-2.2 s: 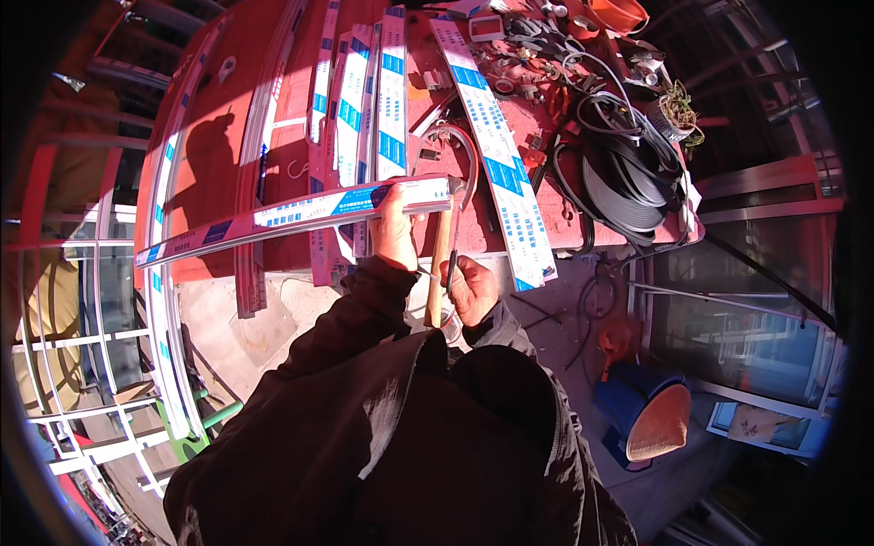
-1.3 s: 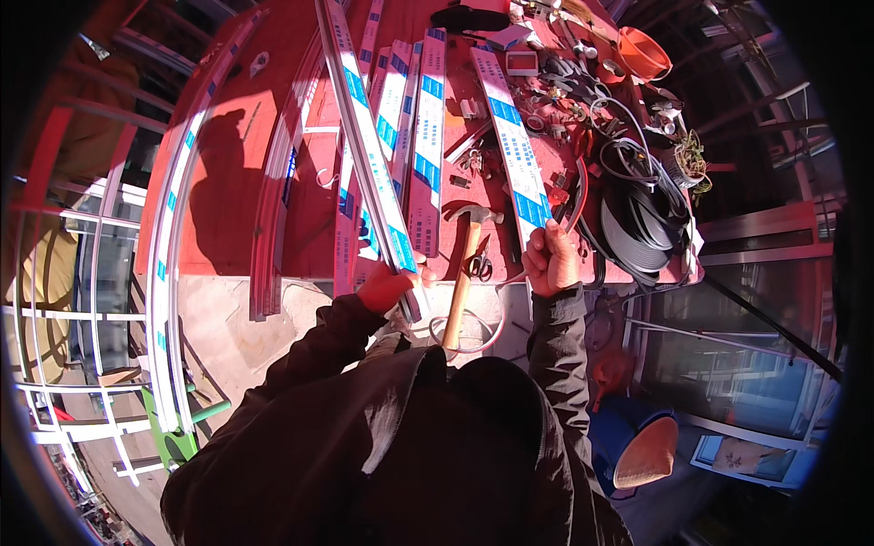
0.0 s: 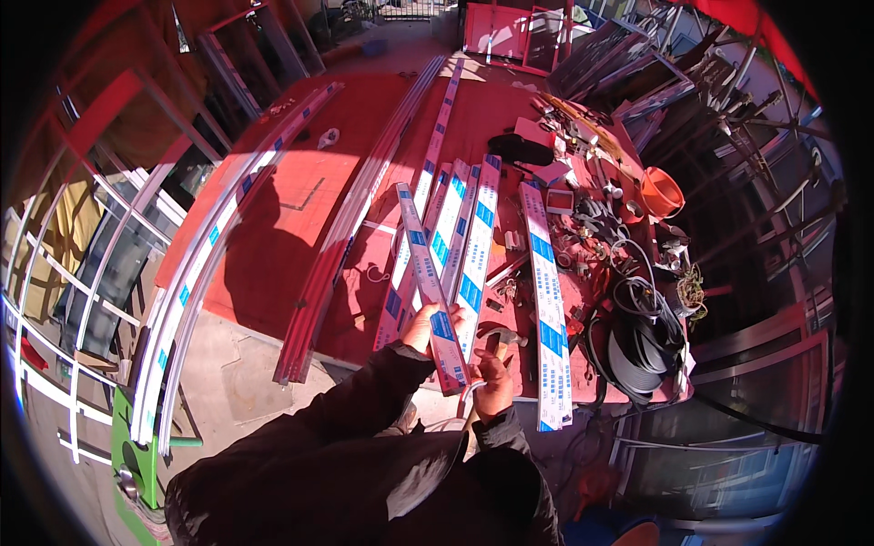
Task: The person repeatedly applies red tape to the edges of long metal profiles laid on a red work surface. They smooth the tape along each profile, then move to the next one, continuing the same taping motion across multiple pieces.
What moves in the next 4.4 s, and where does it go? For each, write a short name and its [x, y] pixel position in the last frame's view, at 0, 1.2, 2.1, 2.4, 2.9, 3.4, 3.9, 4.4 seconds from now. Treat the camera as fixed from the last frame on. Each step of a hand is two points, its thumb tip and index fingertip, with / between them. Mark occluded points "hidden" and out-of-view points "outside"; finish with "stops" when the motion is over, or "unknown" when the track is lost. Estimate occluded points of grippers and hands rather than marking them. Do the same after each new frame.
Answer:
narrow metal profile with blue-white film: [429, 284] [432, 312] [447, 311] [447, 309] [449, 309] [447, 303] [437, 295] [435, 298]
flexible reddish sealing strip: [468, 393] [462, 430] [486, 422] [488, 420] [489, 419] [511, 414] [526, 419] [514, 418]
left hand: [436, 304]/[453, 310] [432, 353]/[454, 374] [460, 352]/[476, 363] [462, 353]/[478, 362] [464, 355]/[481, 362] [493, 367]/[502, 369] [507, 370]/[503, 358] [498, 367]/[499, 362]
right hand: [471, 369]/[476, 355] [467, 428]/[468, 426] [494, 421]/[483, 426] [498, 419]/[485, 425] [497, 418]/[486, 427] [509, 412]/[499, 421] [529, 436]/[523, 438] [520, 432]/[516, 437]

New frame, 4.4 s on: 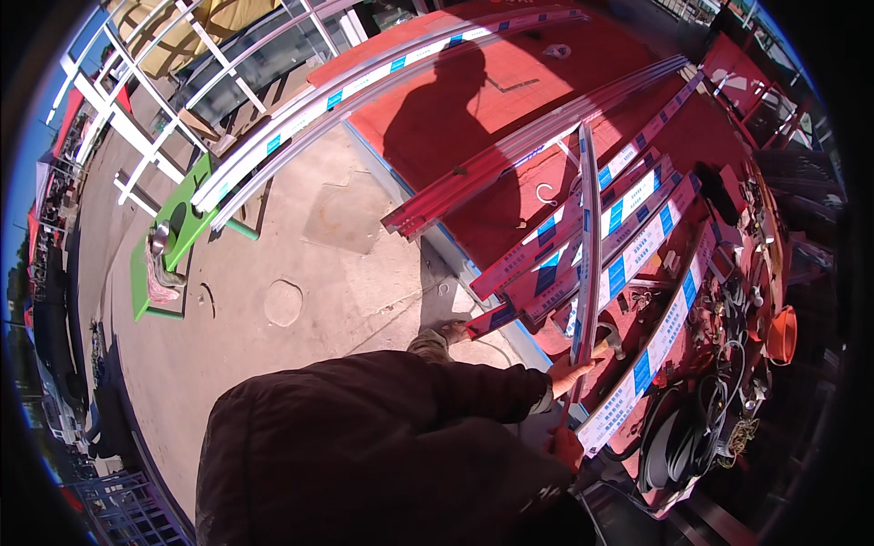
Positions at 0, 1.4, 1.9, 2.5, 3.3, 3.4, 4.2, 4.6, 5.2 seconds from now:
narrow metal profile with blue-white film: [590, 257] [589, 286] [583, 284] [582, 278] [576, 275] [575, 275] [548, 232] [538, 210] [566, 243]
black-handled scissors: [582, 369] [582, 369] [582, 369] [582, 369] [582, 369] [582, 369] [572, 376] [569, 363] [581, 387]
flexible reddish sealing strip: [565, 416] [550, 429] [544, 420] [541, 417] [528, 422] [525, 426] [638, 348] [653, 305] [674, 368]
left hand: [596, 361]/[595, 357] [576, 371]/[574, 374] [571, 365]/[567, 370] [570, 375]/[571, 373] [571, 368]/[563, 377] [572, 366]/[561, 376] [570, 283]/[576, 297] [595, 271]/[594, 274] [620, 321]/[616, 323]
right hand: [560, 432]/[551, 434] [547, 440]/[533, 438] [544, 429]/[529, 427] [540, 429]/[526, 427] [522, 429]/[519, 427] [517, 433]/[516, 432] [569, 374]/[568, 382] [567, 363]/[564, 353] [574, 400]/[570, 387]

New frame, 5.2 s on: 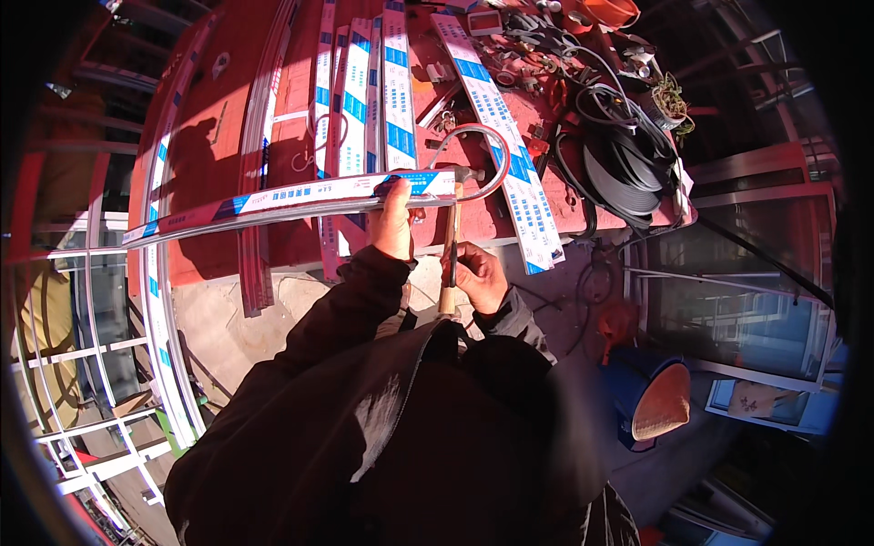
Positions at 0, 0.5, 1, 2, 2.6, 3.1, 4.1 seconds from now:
narrow metal profile with blue-white film: [289, 203] [294, 222] [326, 194] [370, 129] stops
wide metal profile with blue-white film: [497, 130] [497, 130] [497, 130] [497, 130] [497, 130] [479, 125] [433, 148]
black-handled scissors: [452, 248] [470, 267] [527, 217] [469, 216] [466, 208] [466, 208] hidden
flexible reddish sealing strip: [500, 143] [513, 154] [513, 152] [412, 223] [515, 243] [527, 233] [507, 293]
left hand: [402, 180]/[408, 182] [417, 197]/[425, 198] [444, 243]/[455, 245] [404, 194]/[416, 206] [505, 267]/[508, 271] [502, 239]/[509, 235] [453, 213]/[479, 205]
right hand: [450, 268]/[445, 259] [465, 273]/[458, 274] [529, 225]/[510, 224] [463, 224]/[478, 229] [534, 212]/[518, 211] [530, 245]/[524, 251] [514, 312]/[507, 283]

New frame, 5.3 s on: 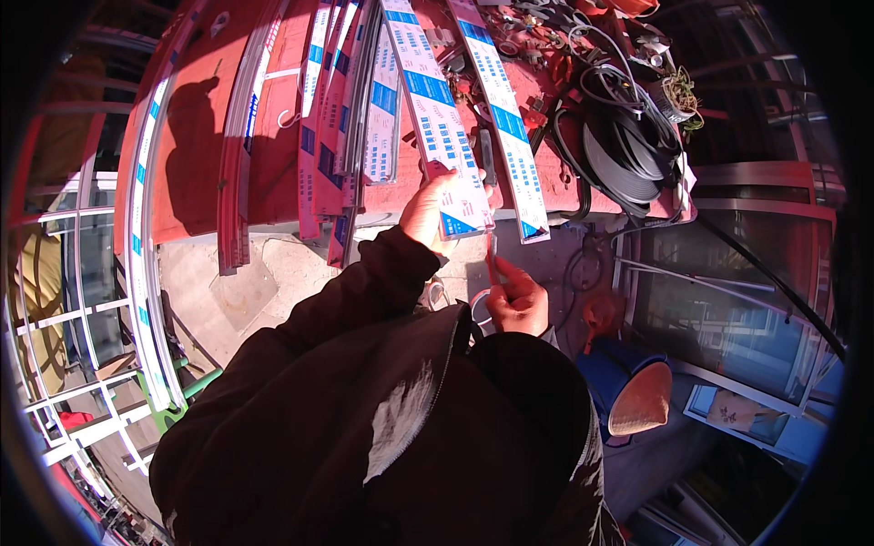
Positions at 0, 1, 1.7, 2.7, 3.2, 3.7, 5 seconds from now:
wide metal profile with blue-white film: [433, 109] [432, 123] [443, 137] [441, 144] [439, 149] [424, 132] hidden
flexible reddish sealing strip: [492, 266] [487, 282] [497, 285] [491, 284] [484, 281] [486, 311] [503, 288]
left hand: [456, 175]/[478, 169] [468, 210]/[478, 207] [460, 213]/[478, 218] [451, 217]/[476, 232] [450, 221]/[475, 234] [443, 227]/[465, 233] unknown
right hand: [496, 292]/[492, 267] [496, 268]/[488, 278] [499, 288]/[489, 292] [494, 290]/[488, 295] [487, 287]/[477, 291] [493, 327]/[483, 333] [471, 294]/[463, 297]

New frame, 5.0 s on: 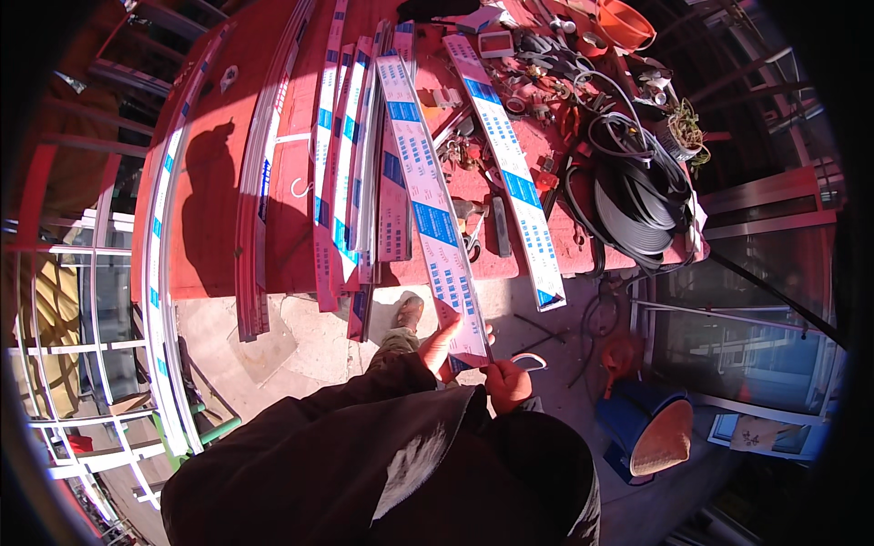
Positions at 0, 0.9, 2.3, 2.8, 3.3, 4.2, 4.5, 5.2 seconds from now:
wide metal profile with blue-white film: hidden [396, 209] [476, 142] [405, 183] [426, 202] [450, 204] [448, 209] [449, 211]
black-handled scissors: [472, 243] [472, 243] [556, 266] [482, 239] [481, 249] stops
flexible reddish sealing strip: [519, 359] [540, 371] [640, 173] [514, 241] [554, 299] [516, 356] stops
right hand: [488, 367]/[481, 369] [501, 319]/[474, 297] [536, 278]/[545, 269] [473, 260]/[474, 256] [656, 251]/[652, 241] [514, 372]/[504, 361] [514, 369]/[503, 365] [512, 366]/[501, 355]

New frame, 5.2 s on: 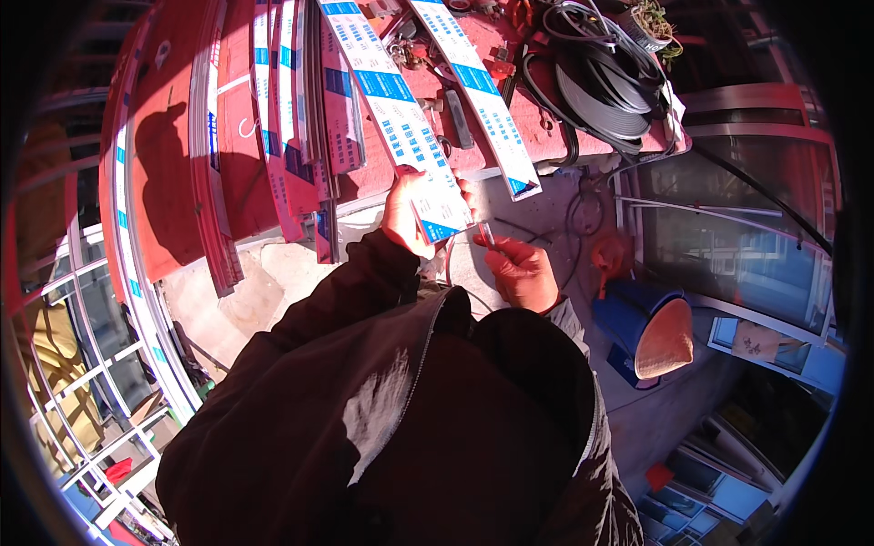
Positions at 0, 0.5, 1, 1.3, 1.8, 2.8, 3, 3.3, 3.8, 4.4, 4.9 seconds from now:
wide metal profile with blue-white film: [391, 101] [390, 96] [390, 106] [397, 113] [398, 117] [396, 127] [388, 129] [393, 130] [380, 111] [370, 107] [372, 106]
flexible reddish sealing strip: [488, 240] [481, 239] [494, 267] [497, 275] [482, 246] [495, 292] [470, 258] [473, 260] [473, 276] [462, 263] [464, 265]
left hand: [424, 175]/[460, 177] [424, 171]/[459, 173] [422, 178]/[459, 181] [426, 187]/[459, 190] [429, 189]/[461, 191] [423, 196]/[457, 199] [419, 198]/[452, 202] [420, 197]/[453, 202] [418, 205]/[454, 210] [413, 210]/[449, 215] [412, 209]/[450, 215]
right hand: [489, 255]/[476, 245] [483, 254]/[470, 243] [503, 282]/[497, 295] [514, 290]/[502, 302] [488, 254]/[480, 266] [500, 301]/[494, 312] [476, 265]/[465, 272] [480, 272]/[473, 279] [479, 291]/[470, 297] [461, 270]/[454, 267] [460, 267]/[456, 270]

